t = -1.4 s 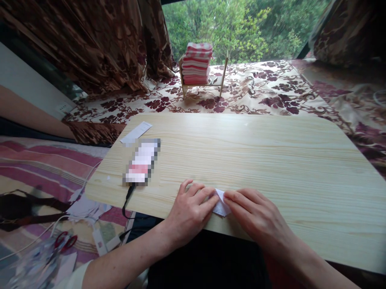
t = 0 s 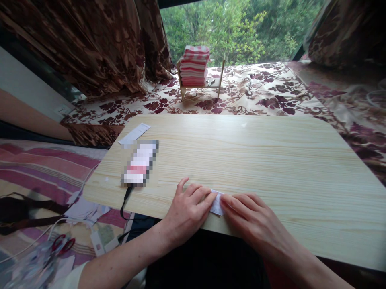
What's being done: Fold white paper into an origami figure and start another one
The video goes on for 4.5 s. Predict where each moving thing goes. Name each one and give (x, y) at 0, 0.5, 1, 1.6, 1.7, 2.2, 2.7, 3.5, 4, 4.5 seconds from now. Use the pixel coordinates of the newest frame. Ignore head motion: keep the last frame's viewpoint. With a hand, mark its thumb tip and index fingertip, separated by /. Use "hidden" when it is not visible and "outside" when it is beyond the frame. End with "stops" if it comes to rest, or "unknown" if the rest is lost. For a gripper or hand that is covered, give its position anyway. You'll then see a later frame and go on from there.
white origami paper: (217, 204) (218, 203) (220, 203) (222, 204) (224, 204) (213, 202) (212, 204) (206, 203) (210, 203) (211, 202)
left hand: (211, 204)/(218, 196) (212, 204)/(218, 198) (211, 204)/(218, 198) (212, 205)/(219, 198) (211, 205)/(219, 199) (208, 207)/(206, 206) (207, 201)/(208, 201) (203, 197)/(203, 199) (206, 198)/(209, 193) (205, 196)/(207, 194)
right hand: (229, 218)/(218, 208) (232, 214)/(220, 204) (234, 219)/(225, 204) (236, 219)/(228, 204) (248, 223)/(236, 208) (222, 199)/(221, 186) (220, 193)/(217, 190) (213, 196)/(208, 195) (217, 189)/(216, 193) (218, 188)/(217, 192)

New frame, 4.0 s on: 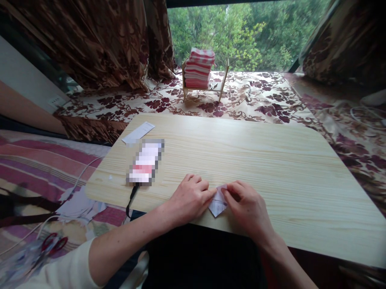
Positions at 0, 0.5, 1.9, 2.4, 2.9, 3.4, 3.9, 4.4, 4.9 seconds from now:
left hand: (215, 197)/(216, 193) (214, 196)/(214, 194) (207, 201)/(205, 201) (204, 202)/(208, 200) (203, 204)/(208, 201) (203, 203)/(208, 201) (204, 204)/(209, 202) (214, 199)/(216, 194) (209, 201)/(209, 201)
right hand: (225, 190)/(223, 193) (225, 189)/(224, 192) (214, 200)/(212, 198) (212, 200)/(211, 196) (213, 197)/(213, 201) (212, 198)/(210, 197) (222, 191)/(219, 193) (224, 190)/(222, 192) (221, 198)/(213, 193)

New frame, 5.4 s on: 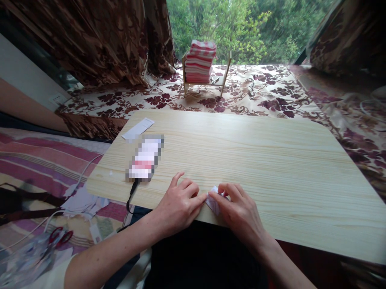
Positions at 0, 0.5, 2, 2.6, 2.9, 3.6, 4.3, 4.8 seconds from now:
left hand: (203, 201)/(209, 197) (202, 203)/(207, 200) (204, 202)/(209, 200) (205, 205)/(210, 198) (205, 205)/(211, 198) (205, 204)/(214, 198) (207, 205)/(214, 197) (208, 194)/(206, 194)
right hand: (220, 197)/(209, 194) (219, 195)/(211, 195) (215, 197)/(209, 197) (231, 200)/(223, 195) (228, 204)/(218, 193) (232, 204)/(225, 195) (227, 195)/(225, 192) (220, 196)/(223, 196)

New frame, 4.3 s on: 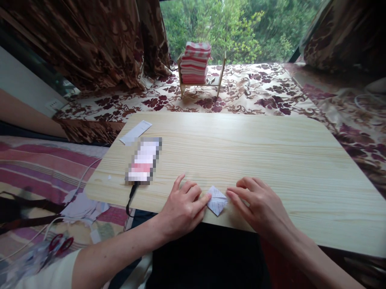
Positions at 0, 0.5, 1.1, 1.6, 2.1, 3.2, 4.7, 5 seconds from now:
white origami paper: (217, 201) (213, 201) (214, 205) (225, 204) (223, 195) (234, 189) (229, 189) (228, 197)
left hand: (205, 206)/(212, 196) (206, 194)/(204, 194) (208, 197)/(207, 195) (219, 193)/(222, 204) (215, 188)/(219, 198) (194, 160)/(197, 163) (216, 183)/(215, 190) (221, 181)/(219, 189)
right hand: (225, 194)/(224, 192) (219, 195)/(221, 195) (215, 195)/(217, 198) (225, 186)/(223, 194) (228, 176)/(222, 187) (243, 181)/(240, 187) (230, 180)/(226, 186) (234, 179)/(229, 191)

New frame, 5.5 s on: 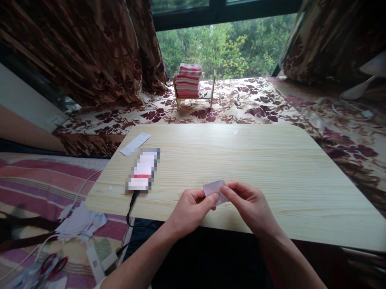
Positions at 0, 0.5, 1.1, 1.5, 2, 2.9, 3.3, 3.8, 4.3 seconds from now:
white origami paper: (215, 193) (214, 192) (210, 187) (214, 192) (216, 193) (219, 213) (216, 199) stops
left hand: (219, 194)/(223, 203) (214, 193)/(218, 203) (215, 197)/(218, 209) (217, 203)/(220, 216) (217, 200)/(224, 205) (215, 201)/(212, 215) (212, 192)/(211, 204) (215, 197)/(223, 197) (213, 198)/(223, 196)
right hand: (220, 189)/(219, 194) (227, 188)/(226, 195) (225, 186)/(225, 196) (216, 193)/(219, 204) (224, 190)/(224, 194) (218, 186)/(220, 193) (219, 189)/(215, 197) (221, 199)/(217, 185) (225, 197)/(222, 185)

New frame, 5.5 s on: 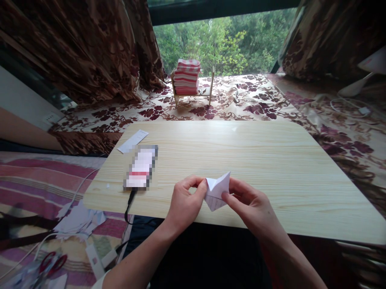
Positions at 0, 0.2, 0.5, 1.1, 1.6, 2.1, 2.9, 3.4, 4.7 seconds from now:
white origami paper: (217, 191) (217, 191) (219, 191) (218, 194) (213, 179) (207, 174) (209, 180) (217, 180) (219, 188)
left hand: (206, 182)/(211, 189) (210, 182)/(212, 188) (213, 179)/(218, 183) (218, 181)/(219, 189) (211, 174)/(214, 184) (206, 168)/(208, 175) (207, 169)/(208, 177) (203, 174)/(203, 178) (218, 170)/(219, 177)
right hand: (222, 192)/(216, 179) (223, 189)/(217, 179) (221, 192)/(215, 184) (221, 196)/(213, 188) (227, 197)/(220, 187) (217, 204)/(211, 202) (223, 198)/(218, 200) (238, 181)/(239, 173) (229, 168)/(228, 151)

